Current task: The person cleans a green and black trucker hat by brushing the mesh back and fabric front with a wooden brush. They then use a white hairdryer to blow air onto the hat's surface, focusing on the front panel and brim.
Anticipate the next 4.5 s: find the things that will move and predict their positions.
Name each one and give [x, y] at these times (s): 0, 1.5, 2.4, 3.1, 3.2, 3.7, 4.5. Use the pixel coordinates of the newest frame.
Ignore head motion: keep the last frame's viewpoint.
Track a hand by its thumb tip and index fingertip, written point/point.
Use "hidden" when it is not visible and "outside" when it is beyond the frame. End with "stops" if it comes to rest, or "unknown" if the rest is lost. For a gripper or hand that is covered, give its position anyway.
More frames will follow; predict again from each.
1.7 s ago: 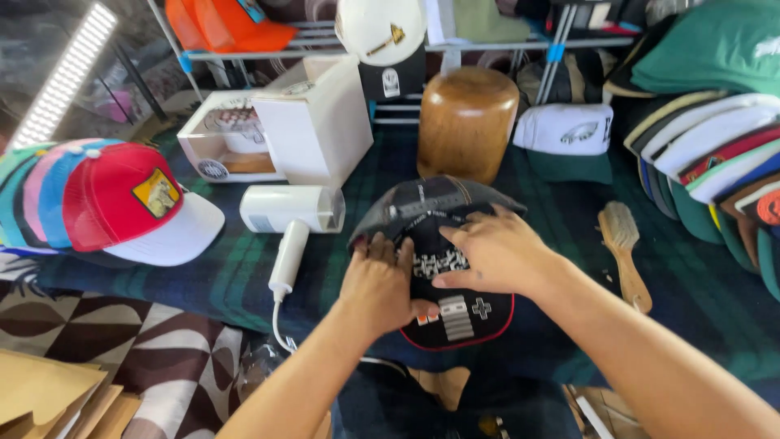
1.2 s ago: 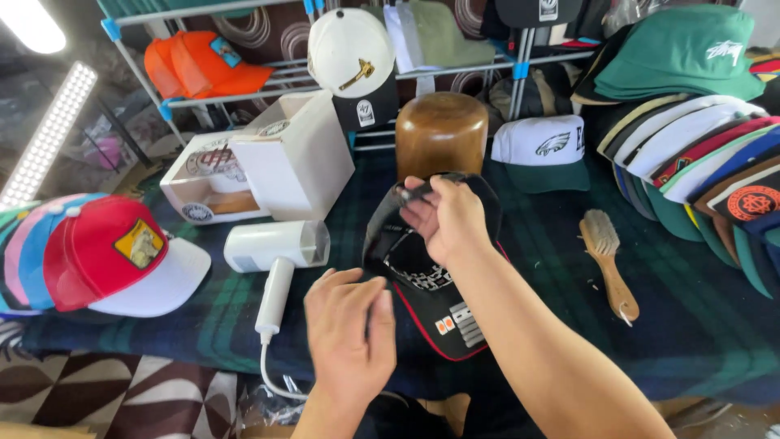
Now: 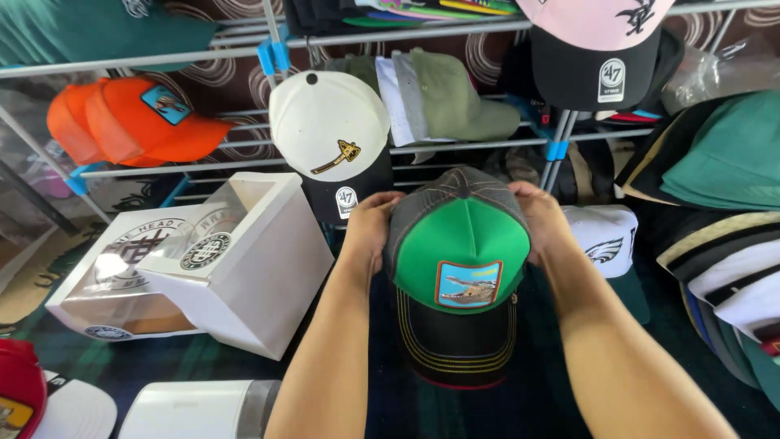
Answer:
green and black trucker hat: [459, 271] outside outside outside outside outside outside
wooden brush: outside outside outside outside [555, 373] [555, 414] outside
left hand: [402, 200]/[405, 194] outside outside outside outside outside outside
right hand: [503, 201]/[500, 191] [542, 356]/[501, 339] outside outside outside/[586, 382] outside/[603, 420] outside

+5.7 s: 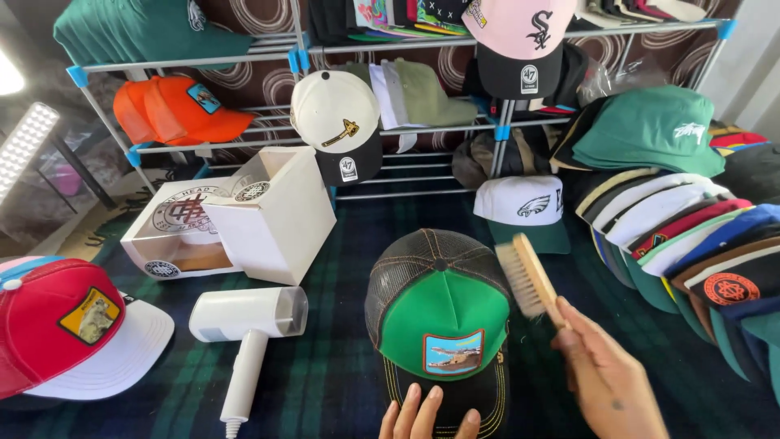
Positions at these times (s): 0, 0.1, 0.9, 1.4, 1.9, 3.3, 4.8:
green and black trucker hat: [439, 323] [439, 320] [464, 288] [433, 304] [433, 305] [437, 330] [433, 337]
wooden brush: [539, 290] [490, 293] [430, 272] [407, 218] [401, 230] [350, 332] [331, 365]
left hand: [476, 410]/[473, 404] [476, 409]/[472, 403] [454, 305]/[443, 275] [395, 216]/[397, 212] [404, 233]/[382, 250] [347, 362]/[334, 328] [344, 403]/[331, 367]
right hand: [561, 342]/[548, 307] [541, 337]/[518, 295] [451, 353]/[449, 320] [437, 332]/[430, 314] [437, 332]/[430, 315] [467, 271]/[453, 249] [469, 271]/[452, 252]

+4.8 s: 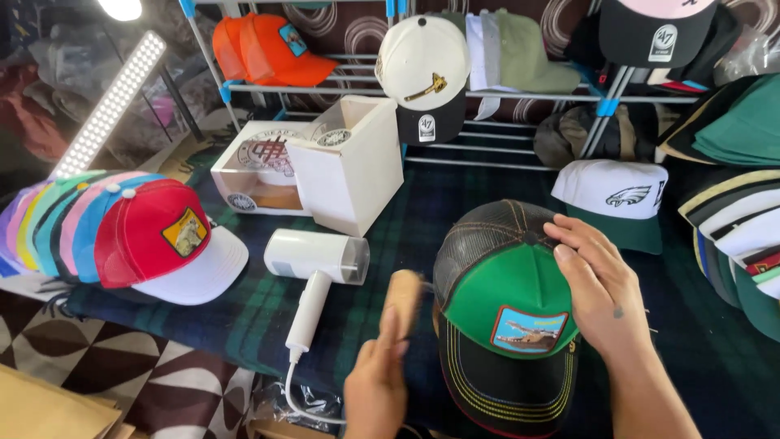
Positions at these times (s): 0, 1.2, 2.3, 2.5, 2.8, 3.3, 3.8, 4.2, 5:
green and black trucker hat: [509, 311] [515, 303] [508, 295] [506, 289] [506, 289] [509, 296] [507, 300] [511, 299] [512, 310]
wooden brush: [397, 317] [424, 263] [419, 281] [404, 264] [460, 263] [521, 193] [569, 206] [592, 313] [495, 364]
left hand: [406, 355]/[398, 319] [413, 292]/[410, 255] [407, 277]/[410, 256] [414, 271]/[389, 258] [497, 294]/[468, 277] [466, 361]/[436, 334] [456, 361]/[446, 355] [458, 355]/[453, 350] [444, 365]/[465, 362]
right hand: [564, 251]/[546, 229] [567, 251]/[550, 227] [574, 247]/[565, 231] [523, 306]/[544, 259] [521, 334]/[507, 276] [544, 206]/[573, 237] [599, 233]/[581, 231] [596, 295]/[580, 311] [532, 392]/[541, 387]

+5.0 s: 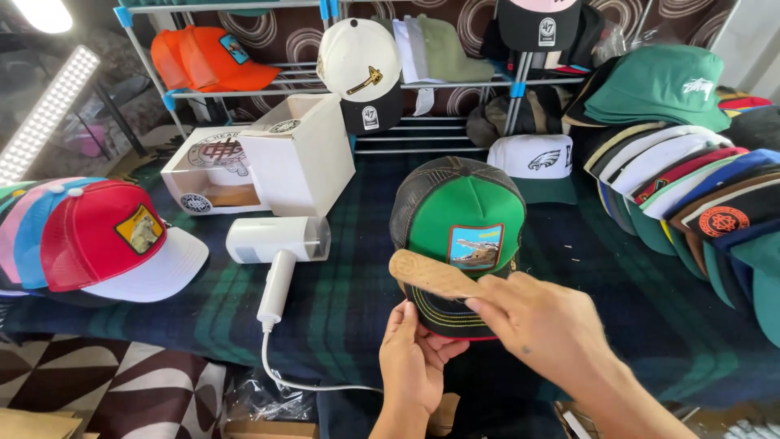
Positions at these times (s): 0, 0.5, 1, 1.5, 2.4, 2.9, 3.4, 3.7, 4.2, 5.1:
green and black trucker hat: [458, 241] [457, 241] [461, 243] [459, 243] [459, 239] [460, 238] [461, 245] [457, 244] [457, 247] [482, 206]
wooden brush: [448, 280] [580, 296] [581, 285] [543, 270] [543, 216] [560, 232] [530, 188] [534, 220] [545, 196] [444, 175]
left hand: [408, 301]/[426, 298] [413, 307]/[421, 310] [415, 309]/[437, 304] [435, 310]/[451, 309] [435, 313]/[450, 308] [435, 315]/[443, 317] [435, 312]/[442, 320] [433, 314]/[440, 319] [434, 314]/[439, 321] [445, 198]/[440, 181]
right hand: [480, 295]/[487, 292] [599, 319]/[601, 327] [592, 311]/[592, 319] [568, 285]/[568, 260] [550, 245]/[545, 275] [561, 270]/[558, 295] [558, 221]/[547, 224] [547, 227]/[538, 253] [565, 233]/[555, 224] [474, 261]/[478, 217]

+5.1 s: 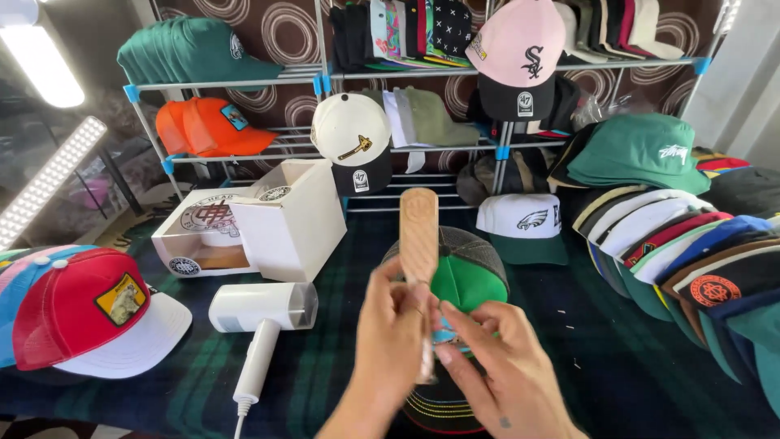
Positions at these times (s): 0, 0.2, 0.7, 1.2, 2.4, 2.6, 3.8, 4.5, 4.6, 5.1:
green and black trucker hat: [457, 299] [445, 316] [437, 306] [442, 315] [446, 326] [448, 322] [444, 315] [444, 315] [444, 315] [435, 301]
wooden brush: [420, 262] [476, 275] [370, 269] [384, 249] [395, 328] [363, 322] [543, 366] [535, 297] [542, 295] [542, 295]
white hairdryer: [264, 320] [264, 320] [264, 320] [264, 320] [264, 320] [264, 320] [264, 320] [256, 244] [289, 207] [417, 177]
left hand: [421, 287]/[417, 267] [458, 270]/[460, 251] [371, 260]/[362, 271] [363, 273]/[359, 276] [389, 361]/[370, 318] [367, 357]/[350, 319] [438, 403]/[444, 385] [288, 275]/[276, 275] [293, 259]/[293, 255] [390, 196]/[384, 197]
right hand: [452, 355]/[454, 308] [450, 349]/[447, 327] [447, 332]/[434, 312] [460, 333]/[442, 319] [477, 324]/[463, 315] [478, 324]/[465, 314] [535, 396]/[538, 359] [527, 307]/[527, 280] [476, 317]/[475, 282] [437, 311]/[436, 277]

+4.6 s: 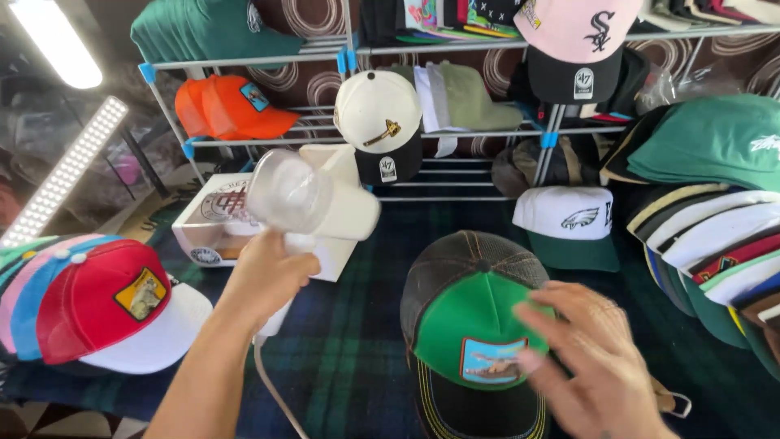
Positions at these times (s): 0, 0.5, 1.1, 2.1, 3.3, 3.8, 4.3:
white hairdryer: [307, 207] [466, 171] [522, 168] [520, 174] [425, 176] [342, 251] [344, 269]
left hand: [312, 270]/[312, 263] [425, 204]/[417, 202] [476, 198]/[470, 188] [468, 193]/[465, 197] [409, 198]/[390, 197] [331, 296]/[321, 289] [341, 317]/[341, 311]
right hand: [524, 353]/[524, 310] [475, 340]/[476, 301] [472, 338]/[475, 303] [472, 341]/[474, 304] [471, 338]/[476, 302] [488, 321]/[484, 291] [497, 298]/[497, 252]

